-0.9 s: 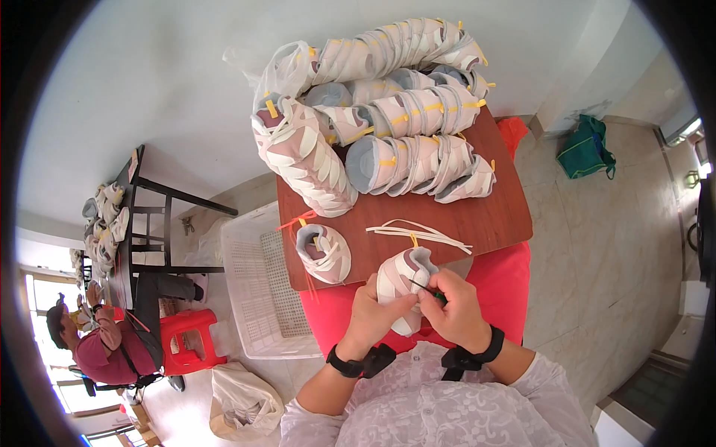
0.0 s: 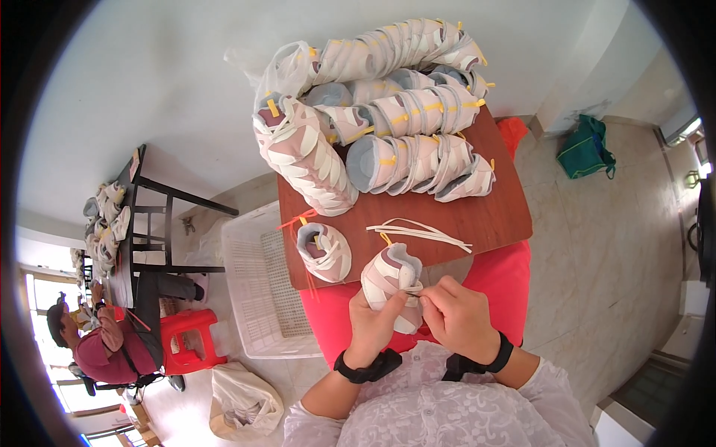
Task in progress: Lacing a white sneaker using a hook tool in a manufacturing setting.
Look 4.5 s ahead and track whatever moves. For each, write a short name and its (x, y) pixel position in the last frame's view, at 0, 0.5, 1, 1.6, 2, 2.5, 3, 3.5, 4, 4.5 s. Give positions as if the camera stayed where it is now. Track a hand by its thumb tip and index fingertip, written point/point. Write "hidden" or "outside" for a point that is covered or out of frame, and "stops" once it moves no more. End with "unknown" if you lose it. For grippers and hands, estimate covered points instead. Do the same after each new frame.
white and pink laced sneaker: (394, 286) (391, 284) (393, 278) (401, 277) (399, 275) (412, 298) (415, 298) (411, 292) (413, 293) (403, 288)
dark-handled hook tool: (416, 295) (415, 291) (415, 288) (427, 286) (436, 285) (446, 283) (446, 286) (455, 283) (447, 287) (456, 291)
left hand: (402, 294)/(401, 281) (402, 292)/(402, 281) (403, 291)/(403, 279) (406, 292)/(413, 276) (400, 285)/(403, 273) (410, 297)/(411, 276) (411, 296)/(417, 278) (396, 290)/(405, 272) (409, 296)/(413, 275) (392, 285)/(397, 265)
right hand: (427, 301)/(427, 297) (424, 299)/(428, 298) (423, 295)/(428, 294) (419, 297)/(421, 295) (423, 290)/(425, 287) (432, 289)/(433, 275) (431, 297)/(430, 284) (439, 291)/(440, 285) (429, 296)/(428, 282) (441, 287)/(436, 269)

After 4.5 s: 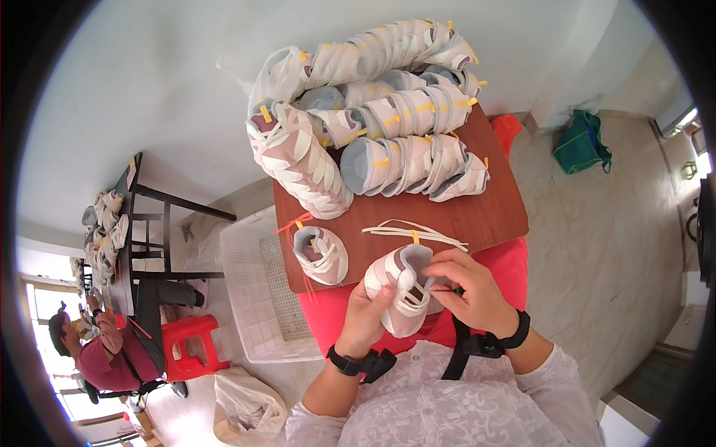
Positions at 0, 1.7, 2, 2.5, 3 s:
dark-handled hook tool: (452, 291) (435, 287) (440, 284) (428, 302) (451, 288)
left hand: (388, 286)/(393, 266) (393, 291)/(389, 266) (388, 286)/(383, 262) (389, 289)/(387, 266) (410, 320)/(412, 297)
right hand: (437, 287)/(432, 269) (425, 292)/(422, 280) (433, 286)/(427, 273) (427, 310)/(423, 297) (433, 299)/(431, 288)

